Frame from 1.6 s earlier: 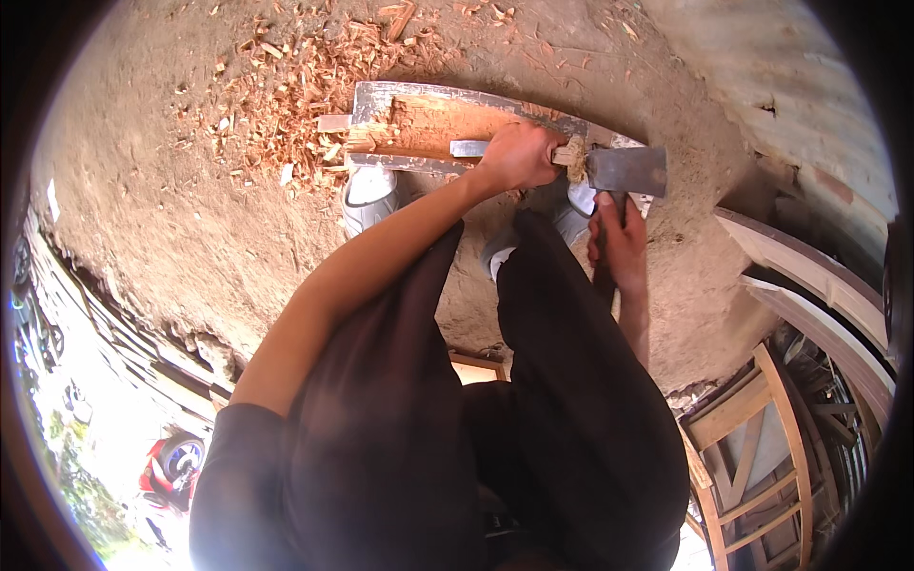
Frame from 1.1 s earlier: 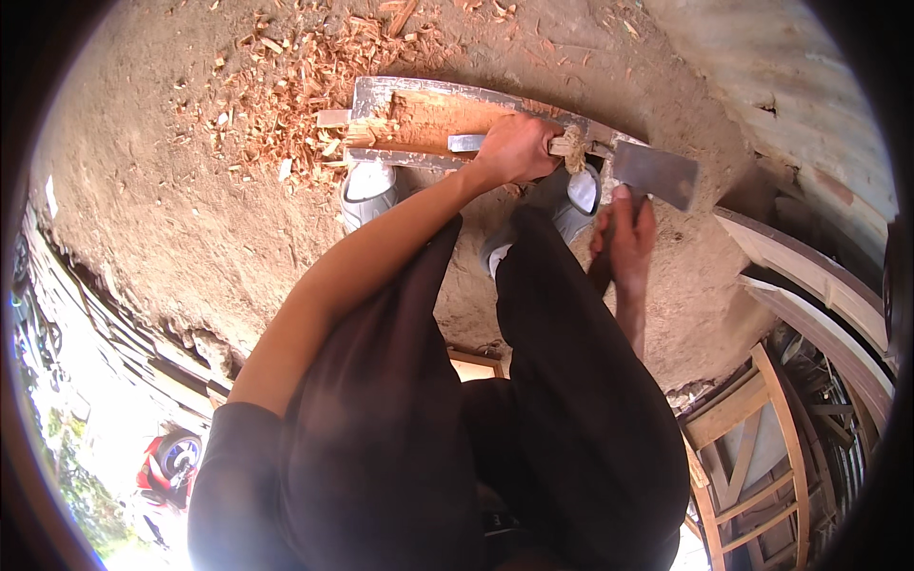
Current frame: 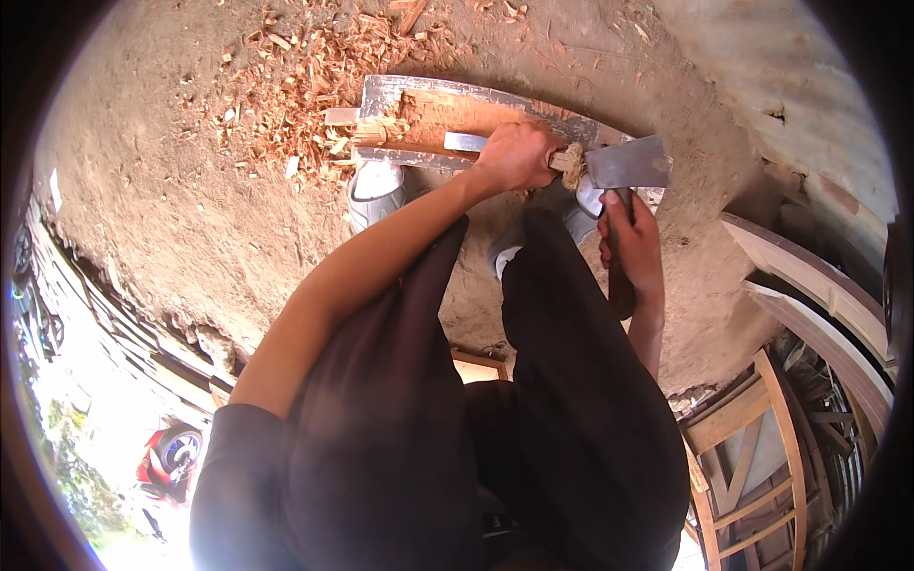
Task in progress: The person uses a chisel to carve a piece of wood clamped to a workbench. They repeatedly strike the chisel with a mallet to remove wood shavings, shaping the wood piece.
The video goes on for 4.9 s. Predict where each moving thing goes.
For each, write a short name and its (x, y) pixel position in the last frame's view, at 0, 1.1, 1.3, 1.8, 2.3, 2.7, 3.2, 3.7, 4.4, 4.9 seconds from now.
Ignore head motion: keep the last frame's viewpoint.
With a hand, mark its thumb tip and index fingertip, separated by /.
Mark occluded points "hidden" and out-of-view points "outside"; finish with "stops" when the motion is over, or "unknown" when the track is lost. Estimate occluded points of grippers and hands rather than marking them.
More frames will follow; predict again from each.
wooden-handled chisel: (514, 151) (533, 148) (535, 145) (531, 147) (529, 152) (525, 155) (528, 161) (550, 176) (538, 150) (540, 146)
hatchet with dark handle: (624, 203) (635, 204) (635, 202) (644, 202) (643, 206) (642, 218) (637, 218) (638, 217) (652, 208) (643, 197)
left hand: (551, 167)/(556, 152) (567, 160)/(563, 148) (566, 157)/(565, 147) (562, 158)/(565, 148) (560, 167)/(561, 154) (560, 175)/(562, 159) (553, 187)/(557, 170) (560, 203)/(553, 195) (582, 166)/(574, 152) (585, 156)/(570, 143)
right hand: (613, 191)/(605, 203) (628, 190)/(617, 199) (627, 182)/(615, 188) (631, 178)/(618, 187) (636, 188)/(625, 198) (632, 199)/(621, 210) (634, 202)/(618, 209) (637, 205)/(621, 211) (656, 195)/(635, 200) (645, 180)/(628, 190)

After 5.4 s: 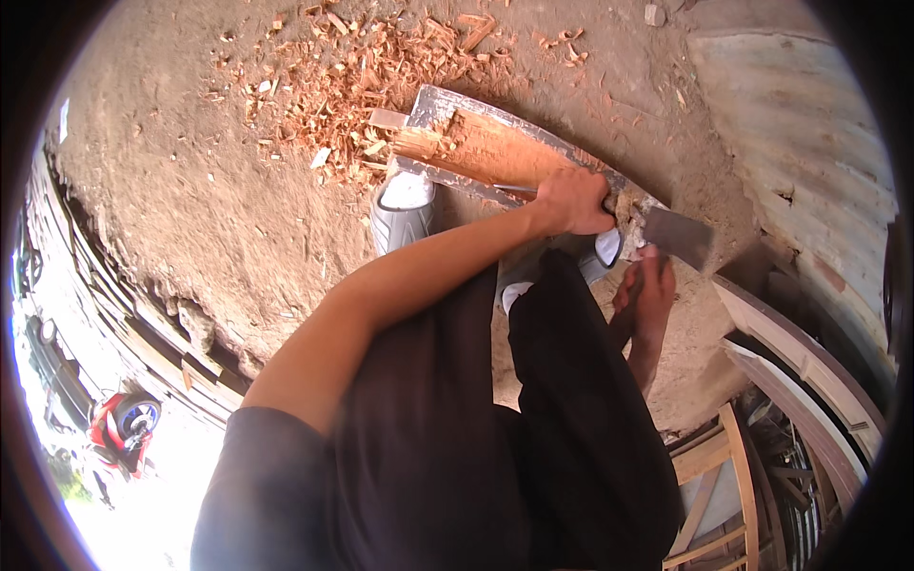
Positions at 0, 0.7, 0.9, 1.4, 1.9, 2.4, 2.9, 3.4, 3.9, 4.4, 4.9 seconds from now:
wooden-handled chisel: (568, 198) (560, 205) (567, 217) (556, 211) (564, 217) (567, 212) (567, 212) (563, 211) (561, 209) (554, 200) (550, 194)
hatchet with dark handle: (654, 267) (645, 271) (633, 277) (637, 280) (676, 281) (666, 283) (654, 285) (649, 287) (655, 288) (649, 285) (658, 276)
left hand: (598, 219)/(591, 202) (590, 229)/(591, 208) (583, 241)/(587, 218) (580, 242)/(588, 221) (588, 240)/(593, 219) (587, 231)/(590, 211) (592, 234)/(603, 214) (590, 239)/(603, 216) (586, 236)/(594, 218) (586, 229)/(593, 209) (578, 215)/(585, 202)
right hand: (655, 247)/(640, 253) (647, 260)/(632, 265) (635, 263)/(620, 270) (642, 267)/(625, 273) (688, 268)/(663, 268) (660, 266)/(643, 267) (661, 275)/(642, 275) (655, 274)/(635, 277) (664, 276)/(642, 277) (656, 275)/(637, 277) (638, 261)/(633, 268)

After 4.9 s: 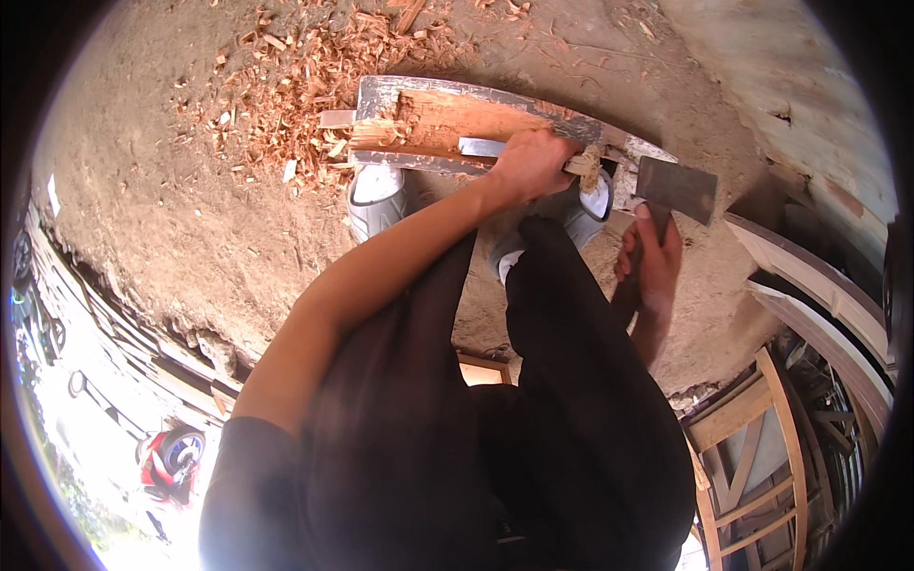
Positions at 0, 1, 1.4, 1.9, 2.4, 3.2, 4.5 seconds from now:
wooden-handled chisel: (528, 156) (541, 150) (552, 161) (545, 158) (552, 166) (551, 136) (544, 140)
hatchet with dark handle: (656, 224) (633, 223) (664, 236) (654, 232) (642, 221) (652, 222) (644, 217)
left hand: (561, 173)/(567, 158) (572, 170)/(564, 152) (585, 181)/(587, 162) (576, 176)/(572, 163) (571, 199)/(580, 182) (578, 152)/(579, 136) (565, 161)/(572, 144)
right hand: (631, 210)/(628, 219) (624, 214)/(613, 219) (655, 225)/(644, 222) (651, 221)/(637, 216) (639, 222)/(627, 203) (639, 229)/(627, 218) (623, 222)/(617, 215)

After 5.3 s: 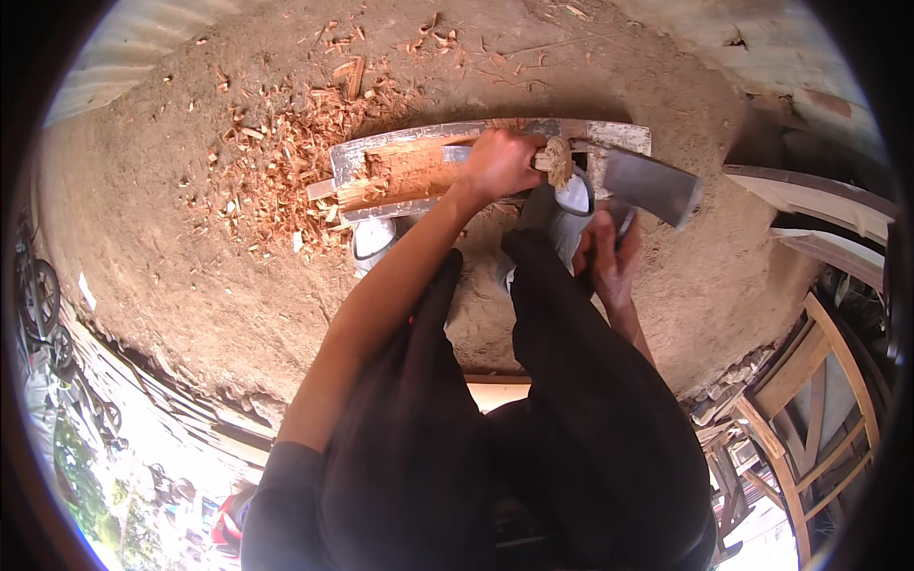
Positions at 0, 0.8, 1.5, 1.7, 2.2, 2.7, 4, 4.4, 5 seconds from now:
hatchet with dark handle: (628, 210) (626, 212) (607, 208) (619, 210) (596, 204) (622, 198) (601, 191) (629, 189) (619, 197)
right hand: (595, 212)/(593, 212) (617, 224)/(603, 217) (592, 224)/(586, 216) (603, 223)/(593, 214) (581, 218)/(580, 212) (594, 203)/(589, 200) (591, 203)/(587, 203) (610, 197)/(604, 198) (605, 205)/(599, 204)

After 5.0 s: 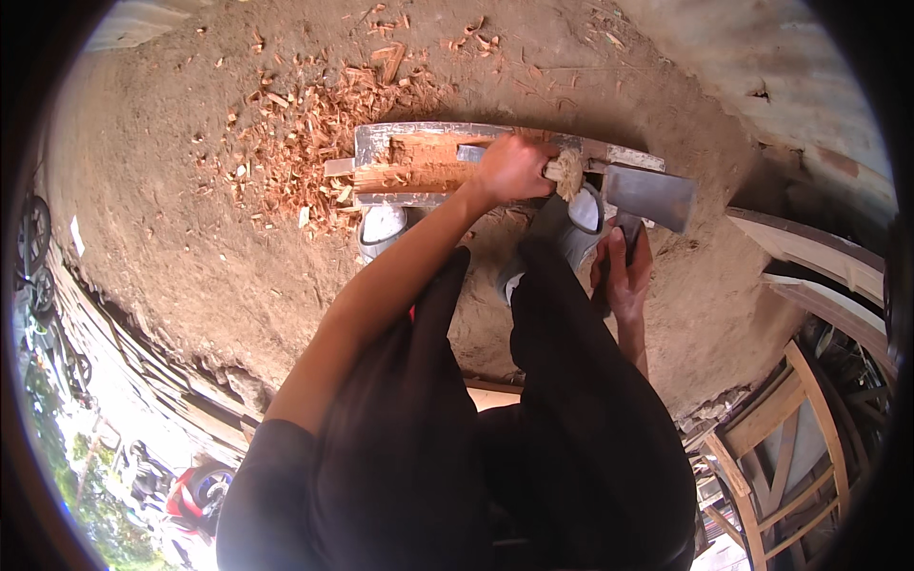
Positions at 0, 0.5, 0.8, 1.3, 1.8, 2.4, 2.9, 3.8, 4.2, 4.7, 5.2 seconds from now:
wooden-handled chisel: (520, 163) (517, 163) (515, 166) (518, 161) (515, 159) (499, 159) (489, 155) (400, 163) (353, 181) (352, 187) (371, 179)
hatchet with dark handle: (630, 223) (613, 217) (607, 220) (633, 219) (617, 213) (596, 207) (584, 208) (569, 188) (568, 197) (575, 193) (569, 188)
left hand: (543, 177)/(547, 161) (544, 182)/(548, 164) (543, 182)/(544, 165) (544, 177)/(542, 160) (540, 169)/(544, 151) (534, 173)/(537, 149) (524, 166)/(521, 142) (397, 164)/(397, 157) (399, 157)/(398, 151) (367, 174)/(369, 167) (420, 160)/(422, 154)
right hand: (615, 228)/(610, 226) (599, 222)/(595, 226) (591, 225)/(588, 226) (617, 222)/(609, 226) (606, 220)/(600, 219) (584, 217)/(585, 224) (579, 217)/(570, 219) (567, 191)/(551, 197) stops

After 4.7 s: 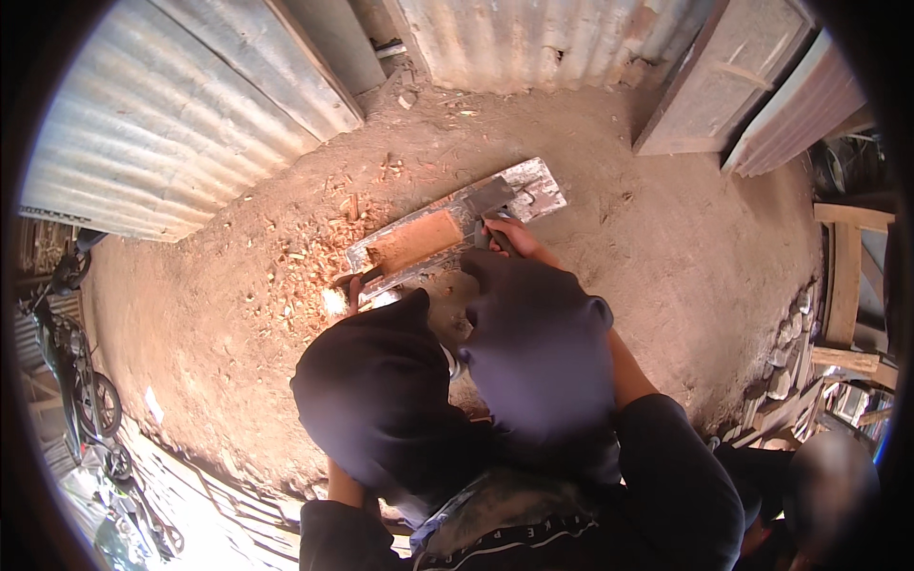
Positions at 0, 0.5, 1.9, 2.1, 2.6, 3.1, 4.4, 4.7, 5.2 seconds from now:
wooden-handled chisel: (354, 285) (364, 277) (375, 265) (398, 248) (358, 273) (381, 257) (428, 236) (426, 233) (412, 213)
left hand: (358, 272)/(361, 271) (386, 251)/(389, 250) (384, 256)/(384, 256) (409, 242)/(411, 238) (363, 262)/(361, 262) (389, 248)/(389, 248) (441, 237)/(440, 228) (434, 222)/(436, 229) (426, 192)/(425, 207)
right hand: (488, 218)/(484, 231) (484, 216)/(480, 230) (490, 217)/(483, 232) (493, 216)/(487, 233) (496, 215)/(488, 232) (496, 217)/(487, 233) (491, 205)/(484, 227) (499, 200)/(478, 225) (498, 208)/(480, 229)

